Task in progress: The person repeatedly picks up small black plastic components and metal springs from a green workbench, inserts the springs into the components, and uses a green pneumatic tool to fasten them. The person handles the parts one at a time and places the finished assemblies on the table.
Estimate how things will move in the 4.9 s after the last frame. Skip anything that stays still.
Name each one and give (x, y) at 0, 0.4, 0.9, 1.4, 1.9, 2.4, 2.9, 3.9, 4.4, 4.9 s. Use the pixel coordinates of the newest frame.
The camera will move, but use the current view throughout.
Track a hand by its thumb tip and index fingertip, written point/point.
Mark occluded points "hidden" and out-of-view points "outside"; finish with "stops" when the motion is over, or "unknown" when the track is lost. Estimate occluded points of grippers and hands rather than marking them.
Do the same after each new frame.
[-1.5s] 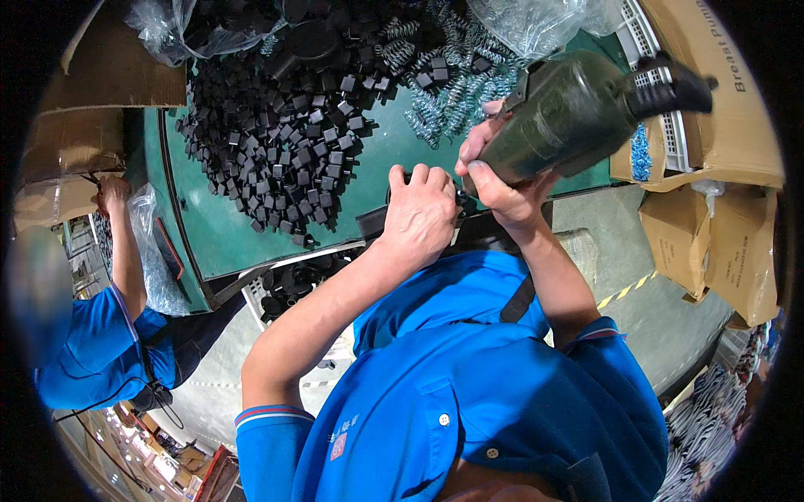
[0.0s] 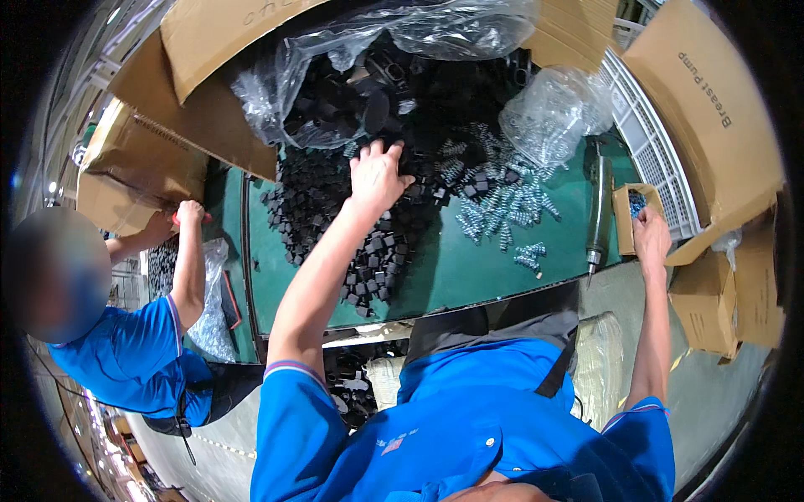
round black plastic housing: (387, 141) (382, 152) (478, 284) (478, 284) (478, 284) (478, 284) (478, 284) (485, 285) stops
small black plastic cap: hidden hidden hidden hidden hidden hidden hidden (483, 183) (494, 214) (496, 238)
metal coil spring: hidden hidden hidden (495, 228) (489, 262) (495, 262) (480, 255) stops
small blue screw: hidden (652, 218) (585, 311) (582, 296) (583, 293) (588, 292) hidden hidden hidden hidden
left hand: (404, 180)/(400, 143) (369, 164)/(365, 132) (442, 260)/(438, 238) (485, 234)/(484, 223) (493, 237)/(488, 223) (484, 250)/(491, 252) (498, 226)/(499, 216) (478, 278)/(457, 242) (480, 279)/(457, 252) (481, 278)/(460, 254)
right hand: (639, 219)/(642, 222) (651, 217)/(653, 213) (595, 312)/(596, 308) (581, 301)/(583, 300) (583, 299)/(585, 297) (587, 294)/(590, 286) (539, 269)/(543, 260) (492, 187)/(485, 182) (501, 225)/(493, 203) (493, 245)/(498, 238)

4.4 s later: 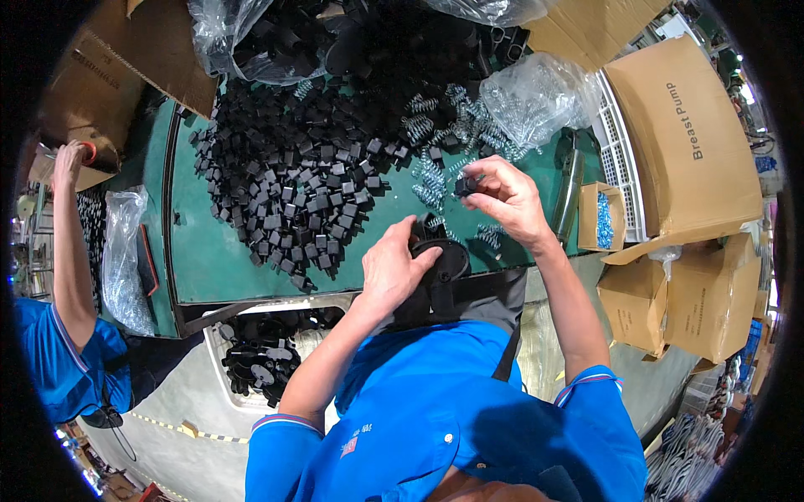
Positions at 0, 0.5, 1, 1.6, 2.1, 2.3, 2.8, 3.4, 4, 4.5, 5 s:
green pneumatic screwdriver: (568, 195) (568, 195) (568, 195) (568, 195) (568, 195) (568, 195) (568, 195) (568, 195) (556, 207) (577, 200) (589, 203)
round black plastic housing: (442, 261) (442, 261) (435, 264) (438, 312) (423, 330) (416, 333) (430, 267) (407, 255) (409, 253) stops
small black plastic cap: (466, 186) (462, 211) (439, 219) (440, 267) (442, 284) (437, 287) (438, 252) hidden hidden hidden hidden
small blue screw: hidden hidden hidden (550, 272) (550, 272) (550, 272) (550, 272) (550, 272) (523, 281) (524, 295) (485, 250)
left hand: (435, 253)/(410, 220) (436, 252)/(413, 223) (434, 252)/(417, 223) (415, 287)/(429, 271) (410, 285)/(430, 277) (406, 287)/(424, 282) (428, 264)/(435, 229) (433, 265)/(431, 239) (433, 266)/(433, 234) (434, 266)/(438, 245) (440, 263)/(447, 233)
right hand: (472, 199)/(467, 173) (458, 219)/(462, 212) (431, 219)/(442, 206) (427, 281)/(438, 258) (437, 295)/(444, 278) (431, 300)/(441, 283) (445, 261)/(442, 249) (481, 249)/(482, 237) (544, 192)/(579, 185) (569, 198)/(567, 191) (555, 208)/(568, 162)

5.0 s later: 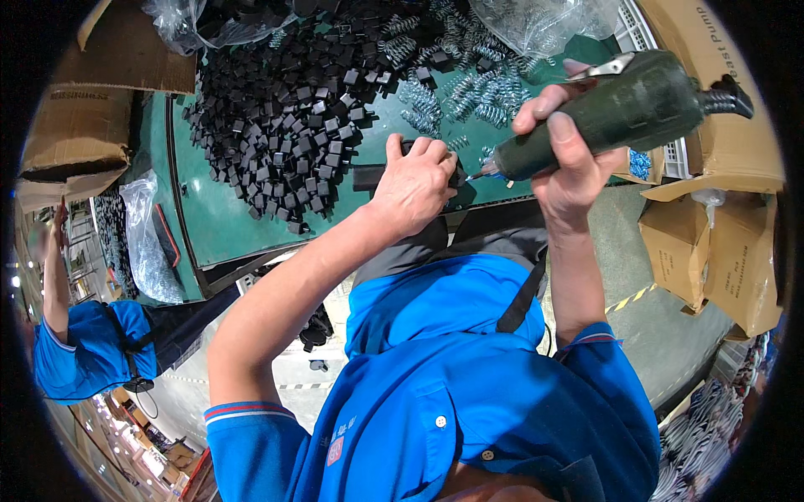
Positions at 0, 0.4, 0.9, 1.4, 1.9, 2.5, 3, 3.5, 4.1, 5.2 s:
green pneumatic screwdriver: (603, 115) (590, 112) (585, 112) (559, 120) (595, 94) (581, 103) stops
round black plastic housing: outside outside outside outside outside outside outside outside (395, 201) (395, 201)
small blue screw: hidden hidden hidden hidden hidden hidden hidden (608, 198) (569, 198) (576, 196)
left hand: (446, 195)/(451, 160) (450, 191)/(448, 168) (449, 194)/(451, 164) (450, 191)/(446, 173) (453, 189)/(448, 169) (280, 329)/(269, 321) (310, 9)/(288, 6) (296, 8)/outside (372, 179)/(381, 154) (408, 147)/(405, 132)
right hand: (555, 122)/(569, 63) (530, 115)/(546, 68) (522, 121)/(539, 69) (470, 159)/(479, 93) (582, 92)/(608, 83) (636, 140)/(639, 135) (626, 140)/(633, 150) (609, 197)/(612, 197) (568, 199)/(566, 201) (577, 200)/(580, 200)

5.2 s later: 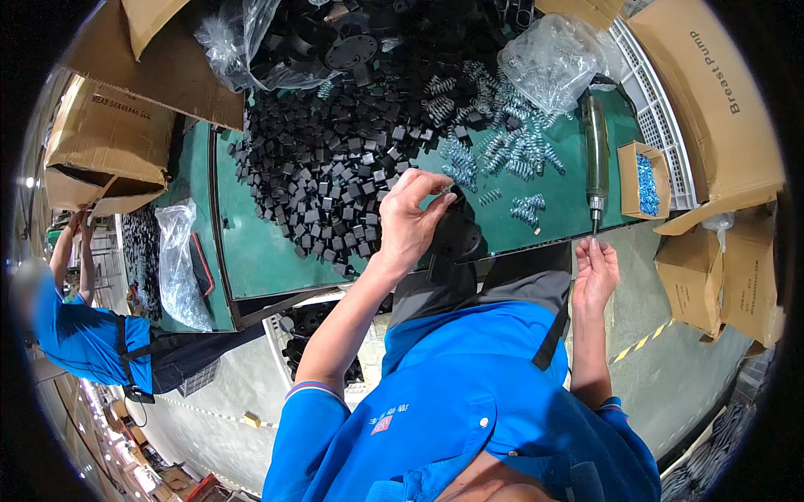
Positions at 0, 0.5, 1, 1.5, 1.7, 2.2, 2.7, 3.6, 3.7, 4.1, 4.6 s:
round black plastic housing: (455, 237) (455, 237) (455, 237) (455, 237) (455, 237) (418, 229) (432, 227) (464, 215) (474, 222) (493, 259) (508, 279)
small black plastic cap: hidden (393, 155) (435, 184) (477, 224) (477, 229) (489, 202) (475, 190) (464, 189) (463, 202) (470, 228) (478, 241)
left hand: (448, 198)/(447, 185) (404, 174)/(401, 157) (440, 194)/(435, 175) (474, 236)/(472, 215) (475, 247)/(471, 224) (457, 228)/(428, 194) (459, 231)/(433, 201) (431, 209)/(448, 204) (443, 222)/(460, 216) (444, 239)/(468, 230) (452, 251)/(472, 238)
right hand: (595, 242)/(598, 242) (595, 237)/(597, 235) (582, 229)/(584, 218) (486, 247)/(490, 220) (482, 246)/(484, 212) (484, 214)/(486, 194) (474, 201)/(478, 183) (467, 201)/(473, 181) (465, 214)/(470, 192) (469, 238)/(474, 222) (481, 251)/(484, 238)

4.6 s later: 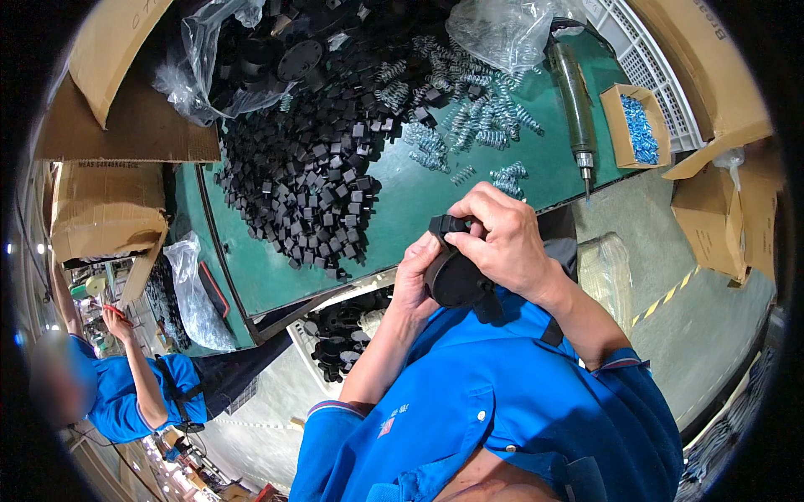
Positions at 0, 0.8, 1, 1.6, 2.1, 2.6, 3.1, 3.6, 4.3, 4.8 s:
green pneumatic screwdriver: (573, 103) (573, 103) (573, 103) (571, 91) (611, 99) (559, 92) (554, 95) (544, 105) (604, 81) (583, 111)
round black plastic housing: (457, 276) (457, 219) (460, 219) (432, 217) (433, 219) (429, 219) (428, 219) (429, 218) (435, 221) (315, 316)
small black plastic cap: (452, 226) (462, 205) (466, 207) hidden hidden hidden hidden hidden hidden hidden
small blue screw: (588, 197) (588, 197) (588, 197) (588, 197) (527, 229) (474, 198) (469, 195) (465, 195) hidden hidden
left hand: (431, 239)/(454, 220) (461, 223)/(457, 190) (463, 227)/(460, 195) (466, 219)/(462, 191) (472, 216)/(468, 189) (475, 218)/(468, 192) (475, 220)/(469, 189) (476, 219)/(470, 190) (471, 219)/(468, 190) (344, 319)/(333, 315)
right hand: (458, 235)/(459, 221) (485, 212)/(478, 199) (485, 210)/(478, 200) (554, 117)/(588, 83) (605, 126)/(592, 66) (518, 113)/(523, 60) (513, 123)/(521, 65) (490, 143)/(503, 86) (565, 98)/(561, 68) (636, 100)/(638, 100)

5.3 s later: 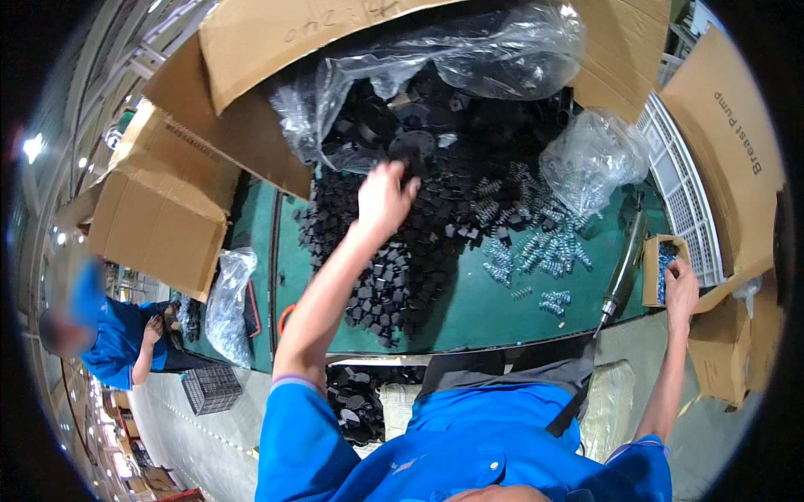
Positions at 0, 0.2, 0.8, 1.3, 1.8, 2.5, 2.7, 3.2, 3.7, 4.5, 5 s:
round black plastic housing: (412, 151) (419, 152) (482, 313) (477, 323) (477, 323) (477, 323) (477, 323) (477, 323) (477, 323) (479, 327) (483, 322)
small black plastic cap: hidden hidden hidden hidden hidden hidden hidden (544, 222) (507, 296) (509, 292) (500, 286)
metal coil spring: hidden hidden hidden hidden (521, 216) (504, 240) (498, 247) (488, 288) (496, 294) (492, 294) hidden
small blue screw: hidden (686, 275) (594, 350) (590, 339) stops
left hand: (416, 186)/(402, 164) (430, 162)/(414, 128) (467, 342)/(484, 302) (515, 227)/(514, 215) (509, 234)/(514, 220) (515, 244)/(517, 235) (502, 253)/(507, 241) (487, 298)/(488, 281) (504, 311)/(498, 304) (484, 321)/(473, 292) (465, 296)/(477, 288)
right hand: (669, 272)/(672, 270) (683, 279)/(685, 278) (596, 350)/(598, 346) (588, 343)/(593, 341) (591, 341)/(596, 337) (606, 309)/(610, 304) (562, 236)/(564, 232) (554, 227)/(544, 216) (514, 303)/(501, 285) (512, 301)/(513, 285) (502, 296)/(505, 279)

